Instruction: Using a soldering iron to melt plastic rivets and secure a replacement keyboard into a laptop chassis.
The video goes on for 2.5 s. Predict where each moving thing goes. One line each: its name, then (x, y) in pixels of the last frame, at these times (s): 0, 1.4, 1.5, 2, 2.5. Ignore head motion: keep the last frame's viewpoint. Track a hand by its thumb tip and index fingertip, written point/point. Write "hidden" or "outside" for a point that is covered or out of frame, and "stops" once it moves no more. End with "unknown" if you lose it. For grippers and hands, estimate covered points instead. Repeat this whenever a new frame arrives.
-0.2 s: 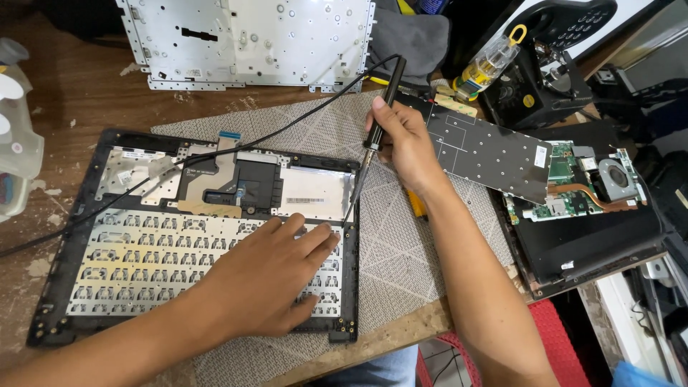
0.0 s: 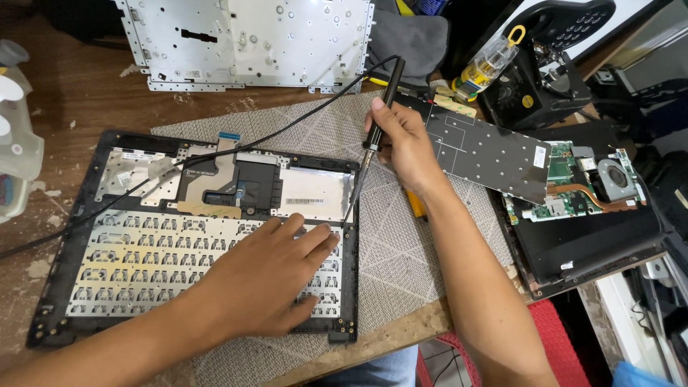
black soldering iron: (373, 140) (374, 140) (376, 139) (383, 138) (388, 139)
left hand: (318, 299)/(335, 238) (327, 298)/(335, 242) (328, 299)/(335, 240) (332, 284)/(340, 232) (307, 329)/(331, 242)
right hand: (376, 101)/(369, 133) (377, 101)/(369, 131) (379, 100)/(370, 130) (387, 96)/(377, 129) (392, 93)/(381, 129)

